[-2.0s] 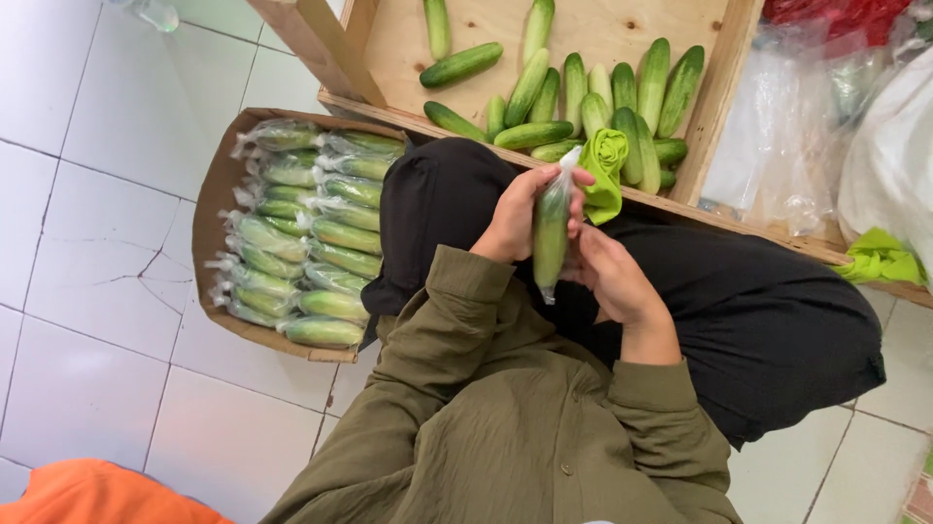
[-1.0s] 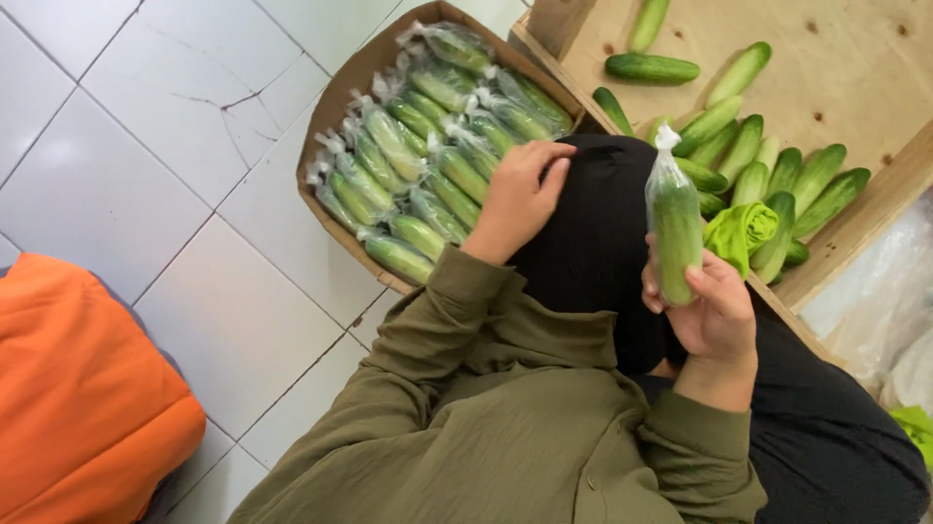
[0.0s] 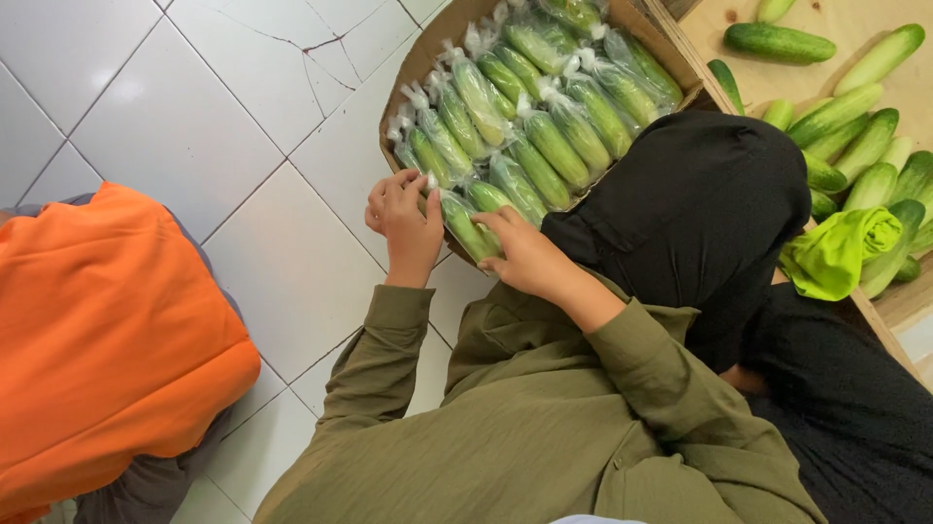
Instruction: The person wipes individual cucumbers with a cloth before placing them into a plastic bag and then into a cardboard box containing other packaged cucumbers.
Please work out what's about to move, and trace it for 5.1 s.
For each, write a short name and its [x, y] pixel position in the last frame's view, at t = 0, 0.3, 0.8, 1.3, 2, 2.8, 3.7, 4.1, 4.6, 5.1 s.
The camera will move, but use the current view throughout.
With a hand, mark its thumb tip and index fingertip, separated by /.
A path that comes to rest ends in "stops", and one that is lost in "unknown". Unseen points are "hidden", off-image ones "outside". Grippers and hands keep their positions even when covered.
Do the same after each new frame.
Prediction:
cucumber wrapped in knotted plastic: [466, 227] [462, 230] [472, 216] [482, 210] [500, 223] stops
lime green wiping cloth: [840, 252] [840, 252] [840, 252] [840, 252] [880, 238] [886, 282] [892, 283] [918, 293] [900, 228] outside
green cucumber with a pale end: [821, 173] [821, 173] [821, 173] [821, 173] [821, 173] [815, 181] [927, 202] [891, 215] [899, 196] [857, 223]
left hand: [434, 191]/[427, 183] [428, 199]/[421, 193] [464, 185]/[454, 189] [451, 192]/[446, 183] [717, 214]/[739, 199] [829, 176]/[831, 174] outside outside outside outside
right hand: [478, 262]/[473, 218] [478, 266]/[470, 223] [503, 238]/[495, 200] [500, 240]/[497, 191] [831, 246]/[881, 237] [917, 289]/[914, 293] outside outside [906, 225]/outside outside

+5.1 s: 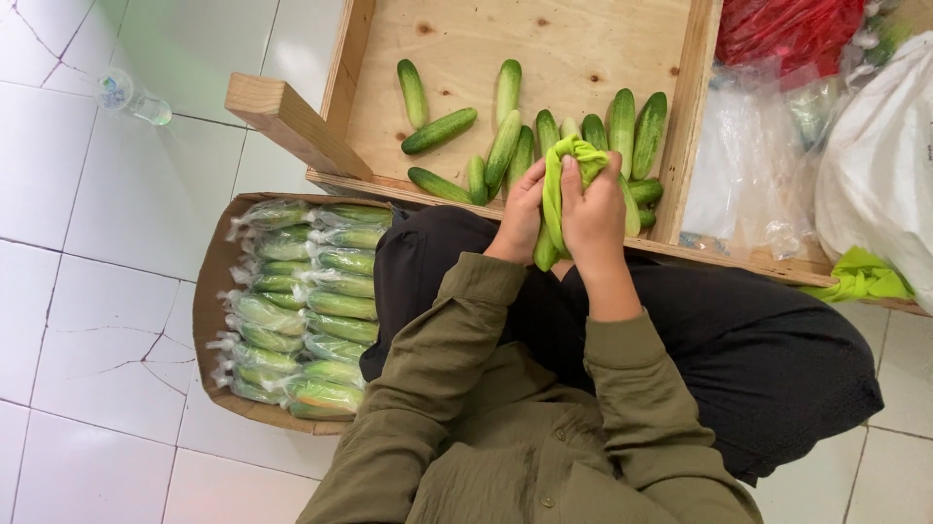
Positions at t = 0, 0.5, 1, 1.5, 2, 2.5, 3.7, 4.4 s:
lime green wiping cloth: [563, 182] [536, 213] [557, 201] [604, 181] [540, 247] [561, 194] [550, 229] [592, 187]
green cucumber with a pale end: [550, 218] [526, 177] [563, 165] [574, 227] [527, 191] hidden [547, 184] [568, 231]
left hand: [554, 171]/[565, 150] [503, 154]/[526, 133] [553, 164]/[569, 132] [581, 174]/[600, 142] [505, 154]/[532, 140] [551, 162]/[591, 144] [527, 152]/[547, 131] [568, 166]/[591, 148]
right hand: [569, 157]/[583, 160] [535, 204]/[548, 169] [548, 191]/[565, 167] [615, 169]/[575, 177] [535, 232]/[528, 232] [549, 177]/[566, 161] [540, 218]/[561, 207] [600, 164]/[579, 192]

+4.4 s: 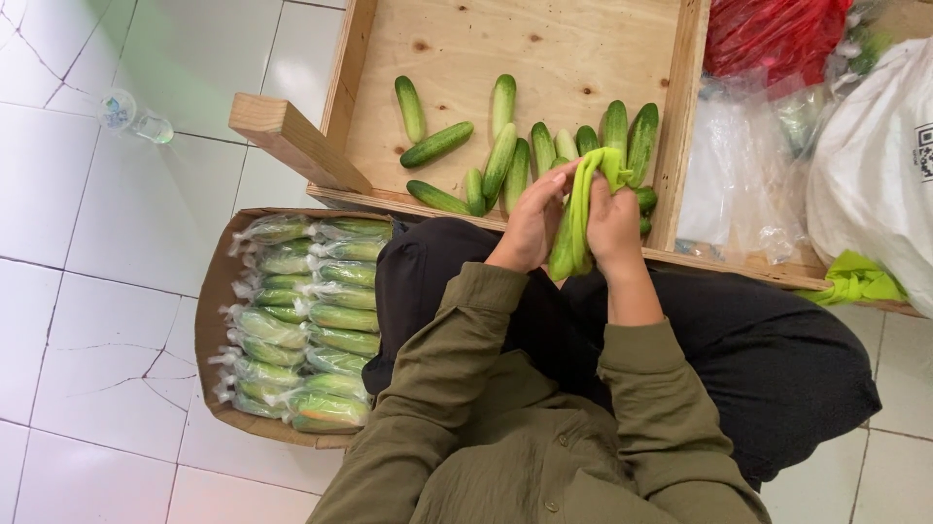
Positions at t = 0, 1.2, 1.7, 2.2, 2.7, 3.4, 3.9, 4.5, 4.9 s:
lime green wiping cloth: [588, 196] [574, 208] [543, 238] [553, 218] [543, 225] [556, 251] [569, 200] [543, 266] [538, 271]
green cucumber with a pale end: [566, 240] hidden [532, 198] [557, 182] [533, 181] [554, 200] [553, 250] [528, 210] [523, 211]
left hand: [564, 177]/[586, 159] [558, 184]/[578, 164] [519, 175]/[531, 147] [538, 183]/[567, 157] [522, 174]/[519, 144] [542, 165]/[567, 149] [548, 184]/[563, 180] [506, 164]/[512, 158] [503, 164]/[512, 159]
right hand: [596, 174]/[575, 202] [574, 191]/[569, 196] [542, 222]/[539, 248] [550, 204]/[549, 214] [539, 209]/[533, 223] [565, 224]/[540, 237] [571, 189]/[550, 210] [545, 256]/[544, 231] [549, 264]/[547, 225]

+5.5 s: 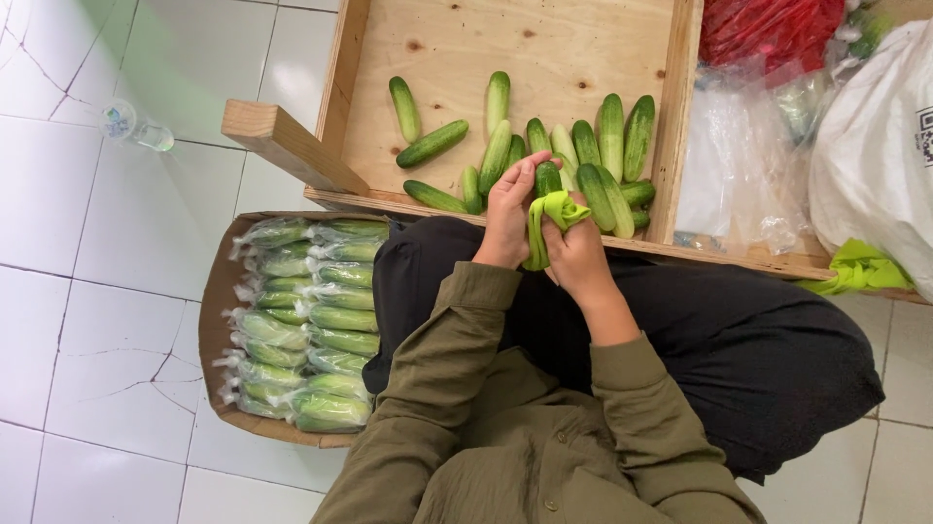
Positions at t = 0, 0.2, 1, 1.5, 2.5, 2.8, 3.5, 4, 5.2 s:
lime green wiping cloth: [550, 218] [555, 206] [578, 200] [539, 227] [559, 223] [568, 227] stops
green cucumber with a pale end: [547, 186] [555, 174] [558, 224] [521, 184] [512, 189] [519, 196] [710, 247] [731, 239] [690, 226]
left hand: [529, 163]/[547, 151] [541, 164]/[554, 152] [561, 169]/[579, 166] [490, 156]/[508, 150] [472, 159]/[471, 150] [475, 162]/[478, 151] [673, 190]/[685, 199] [731, 229]/[746, 206] [698, 209]/[685, 241]
right hand: [546, 212]/[550, 193] [555, 190]/[553, 187] [591, 178]/[564, 200] [534, 208]/[531, 212] [564, 217]/[579, 203] [581, 228]/[602, 204] [706, 271]/[700, 266] [729, 256]/[717, 245] [702, 247]/[706, 204]

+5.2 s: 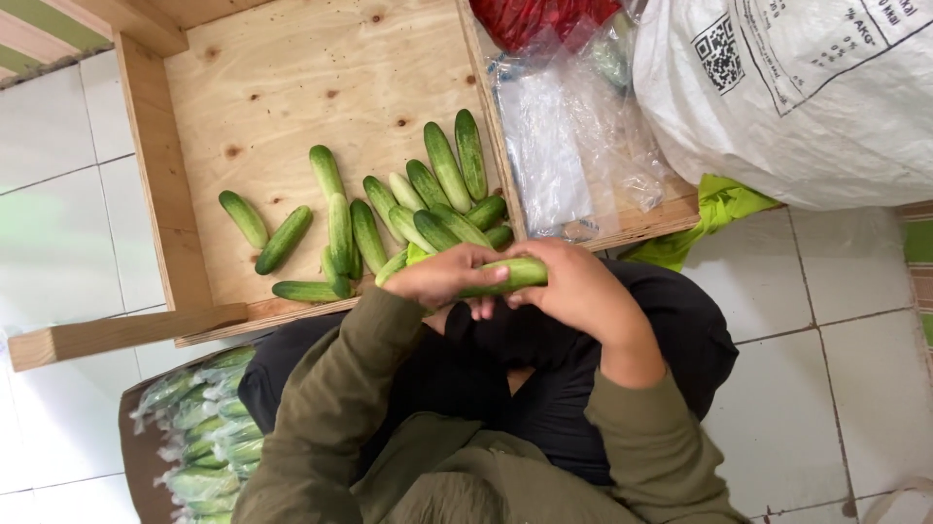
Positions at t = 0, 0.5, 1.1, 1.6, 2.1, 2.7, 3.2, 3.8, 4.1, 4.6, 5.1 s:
green cucumber with a pale end: [503, 275] [465, 241] [472, 250] [465, 244] [418, 241] [397, 304] [426, 295] [472, 346] [473, 367] [442, 369] [372, 336]
clear plastic bag: hidden hidden hidden [543, 176] [434, 240] [408, 267] [378, 289] [379, 315] [387, 318] [393, 325] [384, 354]
left hand: [501, 256]/[520, 277] [476, 253]/[463, 238] [481, 259]/[469, 243] [474, 255]/[461, 237] [399, 239]/[422, 223] [376, 323]/[402, 285] [354, 306]/[318, 269] [375, 332]/[357, 317] [370, 330]/[361, 320] [374, 344]/[379, 322] [409, 351]/[395, 299]
right hand: [512, 301]/[506, 249] [603, 180]/[637, 141] [563, 210]/[601, 166] [551, 225]/[554, 200] [460, 315]/[453, 289] [388, 368]/[417, 334] [422, 346]/[420, 319] [500, 405]/[526, 349] [500, 432]/[532, 360] [461, 389]/[478, 354] [338, 359]/[347, 324]

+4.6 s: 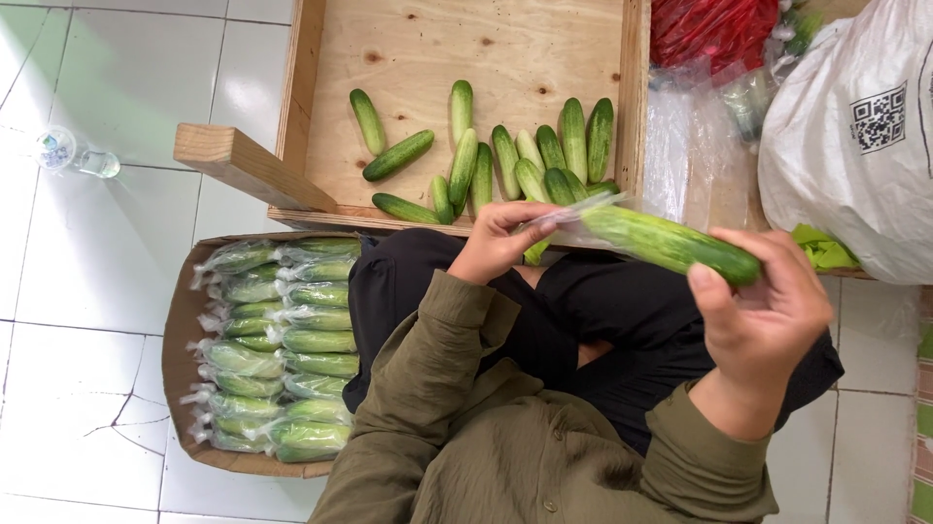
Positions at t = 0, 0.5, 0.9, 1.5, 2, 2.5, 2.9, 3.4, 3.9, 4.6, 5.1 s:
green cucumber with a pale end: [671, 245] [573, 216] [552, 212] [562, 223] [527, 205] [555, 207] [578, 216] [524, 209] [527, 215] [503, 218] [505, 218]
clear plastic bag: [583, 217] [577, 235] [573, 228] [604, 193] [508, 148] [542, 145] [575, 162] [513, 143] [531, 153] [496, 159] [503, 156]
left hand: [556, 229]/[567, 212] [570, 251]/[571, 203] [564, 246]/[563, 195] [582, 259]/[587, 231] [554, 201]/[556, 183] [545, 195]/[564, 204] [571, 217]/[575, 196] [522, 184]/[531, 163] [559, 214]/[556, 177] [517, 196]/[526, 159] [523, 190]/[523, 162]
right hand: [700, 258]/[713, 237] [584, 207]/[606, 179] [569, 224]/[594, 183] [648, 201]/[663, 181] [596, 241]/[596, 232] [568, 240]/[571, 228] [547, 253]/[562, 235] [565, 244]/[566, 228] [557, 251]/[568, 242] [565, 248]/[560, 246] [559, 258]/[558, 247]

